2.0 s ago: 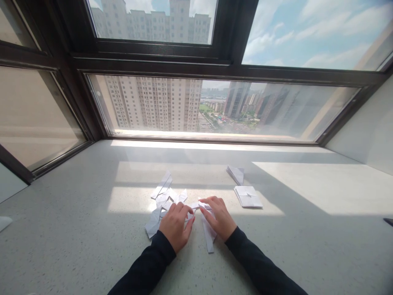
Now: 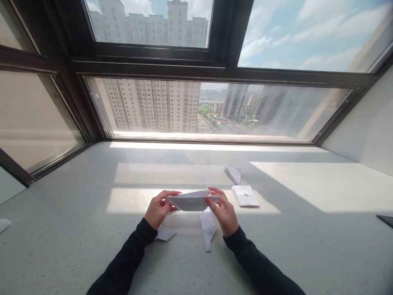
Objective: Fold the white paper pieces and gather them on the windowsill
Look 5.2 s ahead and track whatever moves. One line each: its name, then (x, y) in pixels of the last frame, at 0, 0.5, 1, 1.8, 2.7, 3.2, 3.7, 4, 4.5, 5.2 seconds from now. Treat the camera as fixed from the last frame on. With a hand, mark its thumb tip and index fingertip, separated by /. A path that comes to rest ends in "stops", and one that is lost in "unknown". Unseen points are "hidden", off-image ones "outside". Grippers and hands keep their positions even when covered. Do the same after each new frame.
long folded white paper boat: (192, 203) (196, 203) (191, 206) (191, 207) (191, 206) (191, 207) (190, 207) (177, 197) (174, 195) (178, 198)
long folded white paper boat: (192, 194) (191, 195) (191, 201) (191, 201) (191, 201) (190, 202) (189, 202) (177, 194) (174, 192) (178, 194)
long folded white paper boat: (208, 229) (208, 229) (208, 229) (208, 229) (208, 229) (208, 229) (208, 229) (208, 229) (209, 228) (201, 204)
left hand: (176, 200)/(179, 194) (182, 206)/(181, 188) (189, 206)/(190, 194) (186, 203)/(189, 193) (185, 201)/(190, 194) (184, 200)/(189, 193) (186, 201)/(191, 196) (175, 194)/(180, 191) (171, 193)/(175, 189) (174, 194)/(179, 191)
right hand: (208, 200)/(206, 198) (210, 199)/(208, 200) (208, 201)/(208, 201) (207, 203)/(210, 206) (206, 203)/(208, 205) (206, 203)/(210, 197) (205, 203)/(204, 201) (204, 203)/(205, 196) (201, 215)/(205, 209) (208, 199)/(208, 199)

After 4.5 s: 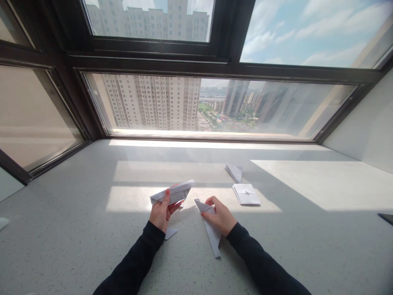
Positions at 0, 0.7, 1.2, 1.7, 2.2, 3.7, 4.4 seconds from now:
long folded white paper boat: (174, 193) (178, 196) (183, 205) (185, 208) (188, 207) (193, 204) (197, 211)
long folded white paper boat: (174, 190) (178, 193) (183, 201) (185, 205) (188, 204) (193, 202) (197, 210)
long folded white paper boat: (210, 227) (202, 202) (197, 202) (200, 201) (201, 199) (196, 201) (197, 210)
left hand: (172, 191)/(175, 187) (174, 192)/(179, 189) (184, 202)/(187, 198) (186, 201)/(191, 201) (187, 202)/(194, 200) (187, 206)/(191, 199) (193, 215)/(189, 204)
right hand: (202, 213)/(205, 207) (209, 197)/(208, 197) (202, 204)/(203, 200) (204, 202)/(207, 200) (206, 201)/(207, 199) (214, 201)/(207, 187) (208, 207)/(209, 208)

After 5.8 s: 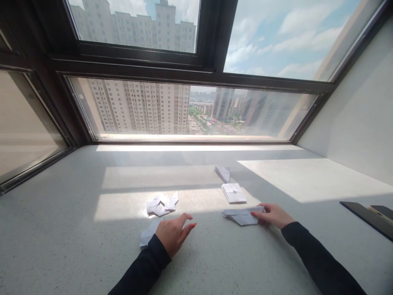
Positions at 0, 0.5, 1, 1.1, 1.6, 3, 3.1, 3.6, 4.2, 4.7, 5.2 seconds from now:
two-pointed white origami piece: (156, 206) (156, 206) (156, 206) (156, 206) (160, 202) (165, 199) (168, 199) (178, 205) (183, 207) (152, 188) (159, 191)
two-pointed white origami piece: (170, 202) (170, 202) (170, 202) (170, 202) (170, 202) (189, 219) (189, 218) (186, 206) (185, 208) (152, 188) (159, 191)
two-pointed white origami piece: (148, 234) (148, 234) (148, 234) (148, 234) (148, 234) (148, 234) (148, 234) (148, 234) (148, 234) (148, 234) (162, 232)
left hand: (192, 224)/(190, 221) (188, 222)/(189, 228) (189, 222)/(189, 229) (189, 223)/(189, 229) (162, 203)/(161, 196) (165, 197)/(158, 196) (167, 199)/(161, 196) (178, 218)/(176, 199) (188, 217)/(184, 200) (159, 192)/(151, 182) (163, 195)/(156, 183)
right hand: (250, 212)/(254, 215) (250, 208)/(253, 210) (251, 205)/(250, 195) (252, 203)/(251, 192) (200, 204)/(196, 196) (187, 216)/(192, 211) (187, 211)/(189, 206) (192, 207)/(189, 197) (192, 209)/(185, 201) (169, 244)/(165, 226) (161, 260)/(163, 229)

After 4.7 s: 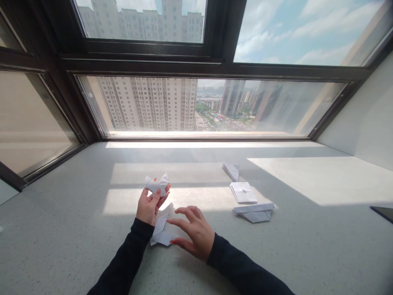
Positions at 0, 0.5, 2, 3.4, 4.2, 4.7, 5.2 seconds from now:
two-pointed white origami piece: (157, 185) (163, 188) (191, 214) (191, 212) (189, 205) (263, 249) (268, 238)
two-pointed white origami piece: (157, 185) (163, 188) (191, 213) (191, 212) (189, 205) (263, 249) (268, 238)
two-pointed white origami piece: (163, 229) (168, 229) (193, 209) (191, 210) (189, 205) (263, 249) (268, 238)
left hand: (164, 190)/(157, 179) (168, 192)/(162, 180) (193, 221)/(193, 210) (193, 222)/(194, 204) (191, 214)/(187, 195) (176, 204)/(180, 199) (173, 203)/(177, 200)
right hand: (174, 242)/(170, 223) (166, 257)/(168, 226) (195, 207)/(197, 206) (191, 212)/(194, 211) (192, 207)/(192, 206) (270, 252)/(265, 249) (271, 240)/(274, 241)

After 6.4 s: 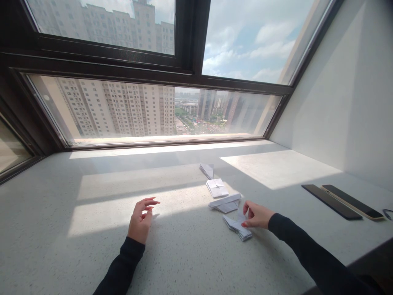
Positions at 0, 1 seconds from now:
two-pointed white origami piece: (238, 225) (242, 218)
two-pointed white origami piece: (238, 225) (242, 218)
two-pointed white origami piece: (238, 225) (242, 218)
right hand: (243, 226)/(245, 216) (198, 213)/(198, 211)

